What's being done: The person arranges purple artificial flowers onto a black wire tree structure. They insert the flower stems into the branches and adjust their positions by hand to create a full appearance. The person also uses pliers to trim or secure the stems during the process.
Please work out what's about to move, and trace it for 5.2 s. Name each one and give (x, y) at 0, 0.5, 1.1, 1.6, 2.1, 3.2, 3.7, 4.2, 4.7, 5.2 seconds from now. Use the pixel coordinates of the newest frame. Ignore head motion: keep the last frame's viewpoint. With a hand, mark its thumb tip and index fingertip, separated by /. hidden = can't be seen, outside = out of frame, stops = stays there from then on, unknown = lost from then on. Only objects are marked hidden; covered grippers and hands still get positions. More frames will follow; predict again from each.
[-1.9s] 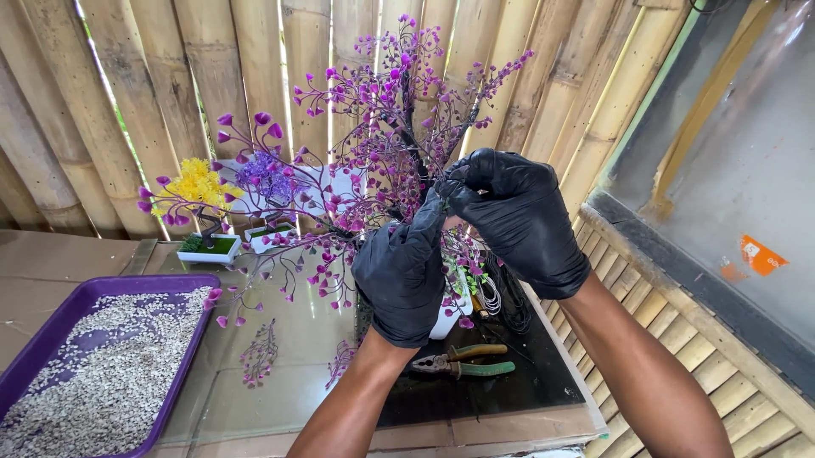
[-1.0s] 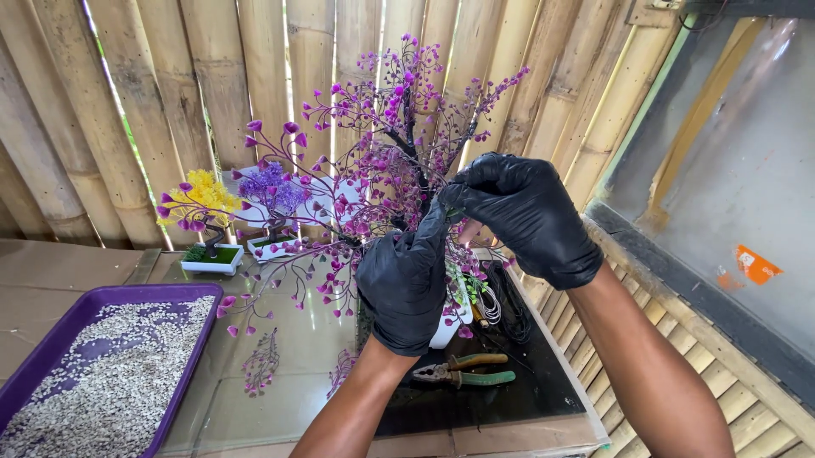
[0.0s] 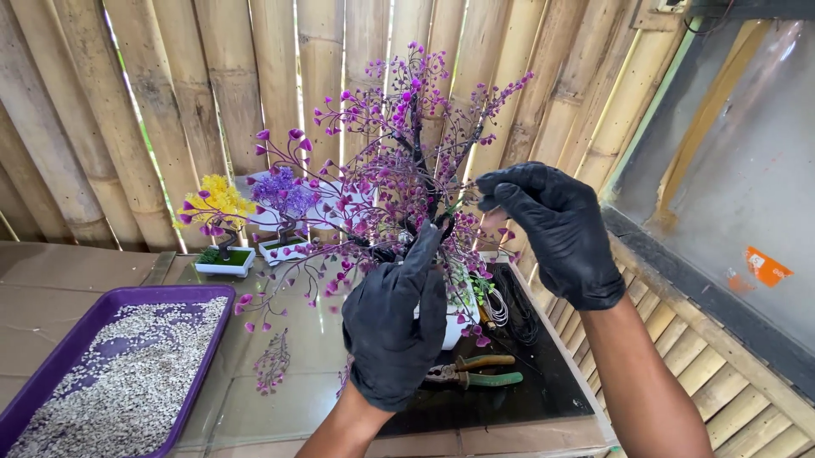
dark purple artificial flower sprig: (273, 363) (273, 363) (273, 363) (287, 384) (465, 391) (500, 374) (598, 347) (545, 239) (535, 239) (526, 240)
left hand: (437, 281)/(430, 240) (265, 360)/(274, 348) (250, 382)/(258, 367) (238, 383)/(252, 376) (373, 406)/(379, 386) (442, 380)/(444, 381) (429, 357)/(436, 349) (431, 282)/(411, 231) (440, 280)/(423, 231) (441, 281)/(425, 233)
right hand: (497, 187)/(485, 181) (489, 396)/(488, 424) (312, 345)/(304, 354) (295, 368)/(285, 360) (423, 402)/(424, 391) (458, 380)/(456, 364) (516, 346)/(517, 343) (463, 222)/(466, 216) (457, 220)/(460, 216) (456, 219)/(455, 215)

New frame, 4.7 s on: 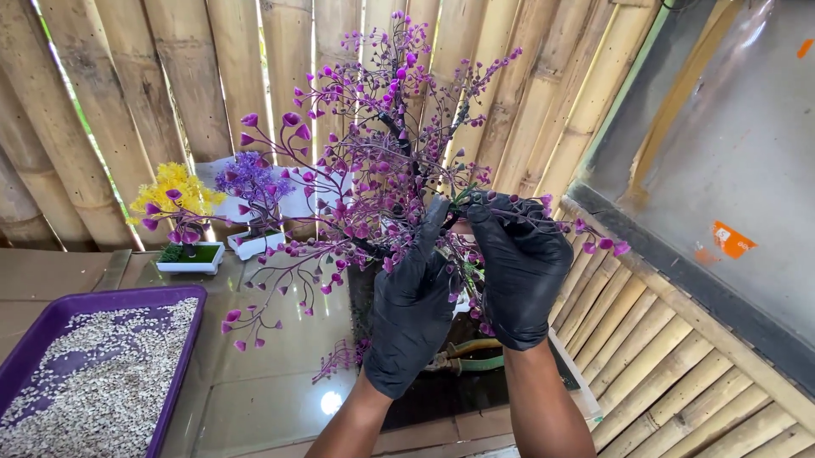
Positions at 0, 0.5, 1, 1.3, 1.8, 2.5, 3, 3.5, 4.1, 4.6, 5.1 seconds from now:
dark purple artificial flower sprig: (550, 225) (542, 227) (538, 234) (527, 243) (513, 261) (523, 280) stops
bright magenta artificial flower sprig: (340, 358) (340, 358) (340, 358) (340, 358) (340, 358) (340, 358) (340, 358) (425, 389) (515, 421) (640, 165) (562, 140)
left hand: (453, 273)/(437, 222) (455, 275)/(440, 224) (448, 274)/(439, 216) (446, 268)/(434, 221) (449, 282)/(427, 230) (324, 383)/(310, 351) (312, 373)/(308, 380) (371, 412)/(375, 418) (469, 429)/(468, 414) (476, 349)/(464, 273) (503, 277)/(469, 201)
right hand: (473, 208)/(478, 204) (472, 208)/(472, 203) (468, 212)/(474, 209) (464, 208)/(470, 203) (464, 228)/(483, 204) (411, 408)/(404, 401) (353, 379)/(349, 366) (393, 408)/(387, 402) (505, 428)/(485, 413) (545, 205)/(554, 186) (491, 178)/(492, 167)

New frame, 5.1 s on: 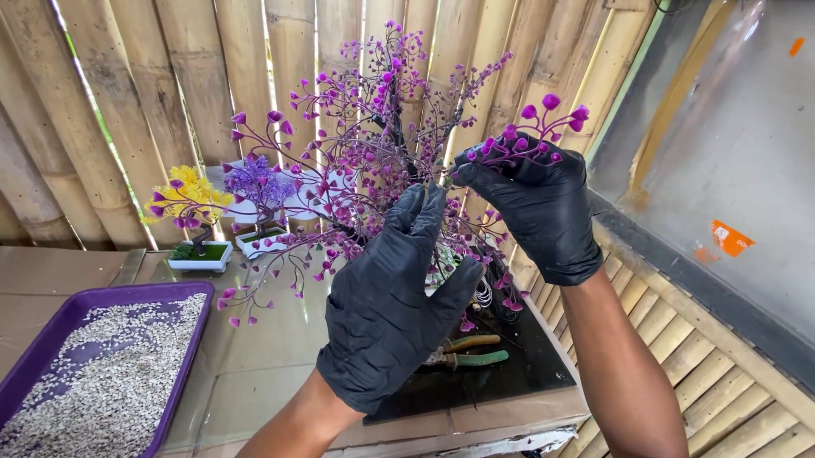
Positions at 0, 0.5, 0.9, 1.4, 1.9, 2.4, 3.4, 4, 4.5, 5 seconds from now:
bright magenta artificial flower sprig: (525, 137) (526, 140) (516, 140) (515, 140) (519, 132) (512, 126) (519, 136) (511, 133) (534, 133) (528, 138)
left hand: (470, 264)/(436, 194) (472, 254)/(445, 187) (474, 254)/(446, 190) (437, 208)/(444, 181) (453, 195)/(452, 184) (444, 196)/(447, 181) (463, 212)/(443, 181) (455, 207)/(431, 179) (458, 211)/(432, 179) (449, 212)/(428, 182)
right hand: (460, 174)/(461, 163) (466, 166)/(463, 160) (467, 166)/(468, 162) (466, 166)/(499, 202) (471, 170)/(473, 176) (464, 172)/(469, 178) (449, 165)/(465, 184) (444, 164)/(459, 177) (444, 168)/(459, 179) (444, 176)/(458, 184)

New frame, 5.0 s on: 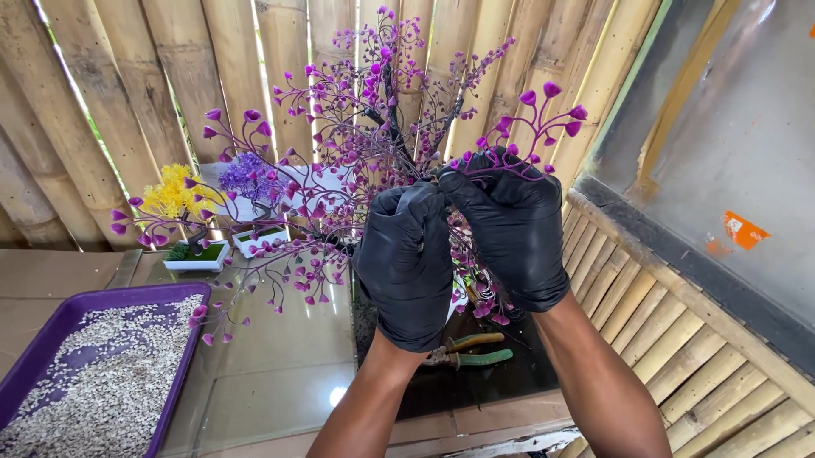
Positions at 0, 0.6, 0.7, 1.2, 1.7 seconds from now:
bright magenta artificial flower sprig: (526, 132) (530, 183) (525, 196) stops
left hand: (443, 213)/(420, 181) (415, 258)/(414, 225) (408, 291)/(407, 264) outside (335, 429)/(334, 404)
right hand: (438, 174)/(452, 182) (515, 211)/(529, 166) (548, 225)/(569, 182) (602, 389)/(600, 375) (467, 340)/(474, 311)

